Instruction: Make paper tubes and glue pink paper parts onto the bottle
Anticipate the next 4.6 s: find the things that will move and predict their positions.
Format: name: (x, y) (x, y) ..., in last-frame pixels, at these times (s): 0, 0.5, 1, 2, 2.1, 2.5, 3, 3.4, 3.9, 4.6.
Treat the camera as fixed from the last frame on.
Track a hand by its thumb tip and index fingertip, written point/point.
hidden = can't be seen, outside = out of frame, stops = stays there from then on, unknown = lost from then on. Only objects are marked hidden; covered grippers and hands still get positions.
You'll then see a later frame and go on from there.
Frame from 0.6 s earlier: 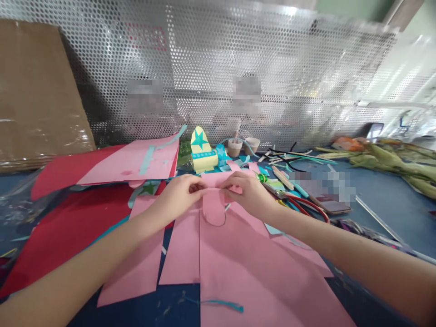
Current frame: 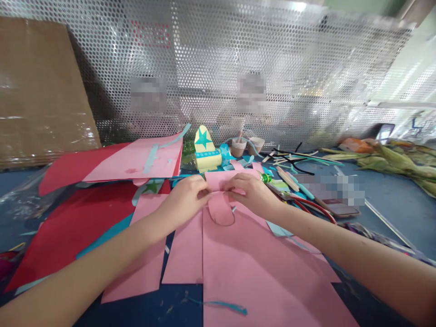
rounded pink paper cutout: (221, 208) (218, 200) (217, 192) (216, 192) (215, 192) (216, 192) (217, 194) (216, 191) (216, 187) (218, 186)
green bottle wrapped in pink paper: (225, 180) (226, 176) (224, 174) (223, 173) (224, 172) (222, 172) (222, 172) (221, 170) (231, 169) (234, 169)
left hand: (210, 193)/(211, 199) (213, 188)/(211, 170) (210, 181)/(211, 176) (209, 178)/(207, 178) (209, 177)/(208, 177) (211, 181)/(210, 179) (211, 183)/(209, 181) (210, 178)/(209, 178) (210, 175)/(207, 174) (212, 175)/(207, 174)
right hand: (226, 193)/(221, 192) (224, 185)/(221, 185) (224, 177)/(221, 180) (222, 178)/(221, 180) (221, 178)/(220, 180) (222, 178)/(220, 180) (221, 179)/(220, 180) (224, 177)/(222, 177) (298, 182)/(297, 183) unknown

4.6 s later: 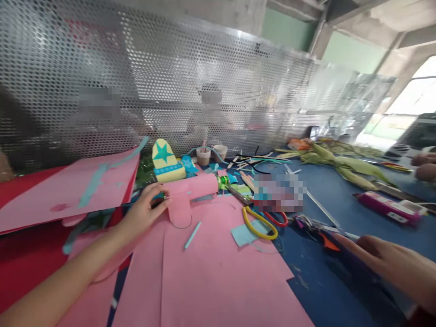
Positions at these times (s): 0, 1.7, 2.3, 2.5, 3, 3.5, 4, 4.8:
rounded pink paper cutout: (179, 209) (178, 213) (178, 202) (187, 204) (210, 229) (219, 239) (224, 244) (227, 249)
green bottle wrapped in pink paper: (193, 188) (184, 195) (184, 187) stops
scissors with red and yellow handles: (254, 212) (254, 212) (255, 208) (262, 191) (256, 226) (249, 235) (252, 236) (253, 242)
left hand: (170, 199)/(166, 197) (168, 202)/(168, 202) (169, 195)/(166, 197) (176, 192)/(171, 192) (190, 204)/(183, 200) (198, 209)/(190, 208) (200, 213)/(191, 211) (201, 215)/(194, 213)

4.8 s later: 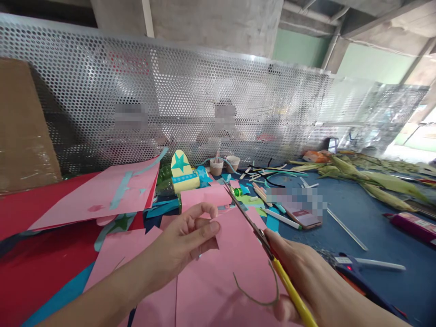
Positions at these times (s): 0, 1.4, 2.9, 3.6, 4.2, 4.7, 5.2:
rounded pink paper cutout: (245, 256) (229, 232) (197, 229) (188, 225) stops
scissors with red and yellow handles: (270, 254) (264, 237) (266, 259) stops
dark blue hot glue gun: (346, 267) (346, 267) (287, 220) (218, 202) (219, 203) (219, 204) (219, 207)
left hand: (222, 222)/(214, 220) (221, 240)/(230, 235) (194, 215)/(193, 218) (181, 213)/(187, 213) (183, 213)/(189, 212) (184, 213)/(186, 214) (189, 216)/(188, 220)
right hand: (275, 318)/(250, 259) (250, 233)/(243, 236) (275, 217)/(272, 225) (218, 213)/(221, 211) (219, 214)/(223, 215) (219, 215)/(223, 216) (222, 220)/(221, 207)

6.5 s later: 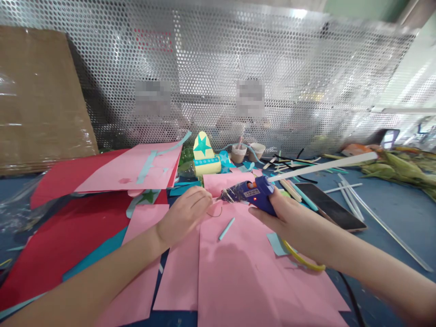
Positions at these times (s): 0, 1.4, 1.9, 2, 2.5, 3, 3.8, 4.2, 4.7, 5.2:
rounded pink paper cutout: (215, 208) (220, 209) (221, 201) (222, 201) (227, 207) (222, 204) (222, 206) (221, 209) (219, 210) (216, 203)
dark blue hot glue gun: (253, 193) (320, 225) (358, 246) (367, 251) (432, 287) (432, 287) (432, 287) hidden hidden hidden
left hand: (210, 203)/(216, 207) (214, 197)/(208, 199) (216, 192)/(209, 192) (218, 193)/(209, 193) (219, 198)/(210, 196) (214, 195)/(207, 194) (216, 196)/(208, 195) (217, 200)/(208, 198) (215, 199)/(207, 198) (209, 191)/(206, 189)
right hand: (254, 207)/(257, 210) (309, 217)/(324, 254) unknown

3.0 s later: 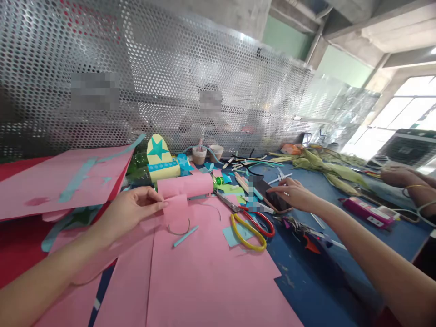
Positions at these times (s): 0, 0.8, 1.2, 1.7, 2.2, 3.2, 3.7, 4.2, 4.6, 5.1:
rounded pink paper cutout: (177, 213) (176, 216) (175, 218) (173, 220) (172, 213) (170, 204) stops
left hand: (167, 205)/(161, 205) (169, 206)/(161, 207) (169, 210)/(161, 209) (167, 209)/(160, 210) (163, 201)/(159, 200) (161, 191)/(158, 193) (159, 190)/(157, 178) (159, 191)/(158, 178) (160, 190)/(158, 179) (163, 189)/(157, 180)
right hand: (276, 192)/(267, 192) (260, 180)/(254, 180) (190, 204)/(188, 197) (186, 204)/(185, 204) (181, 195)/(180, 194) (177, 186)/(177, 179) unknown

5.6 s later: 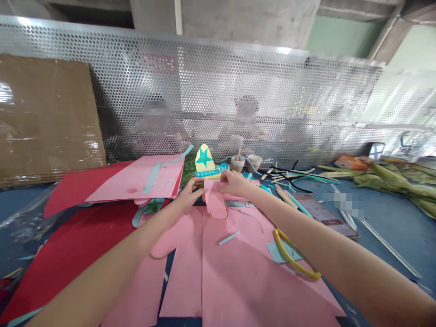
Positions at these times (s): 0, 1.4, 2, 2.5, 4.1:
rounded pink paper cutout: (216, 202) (215, 200) (219, 191) (217, 189) (212, 169)

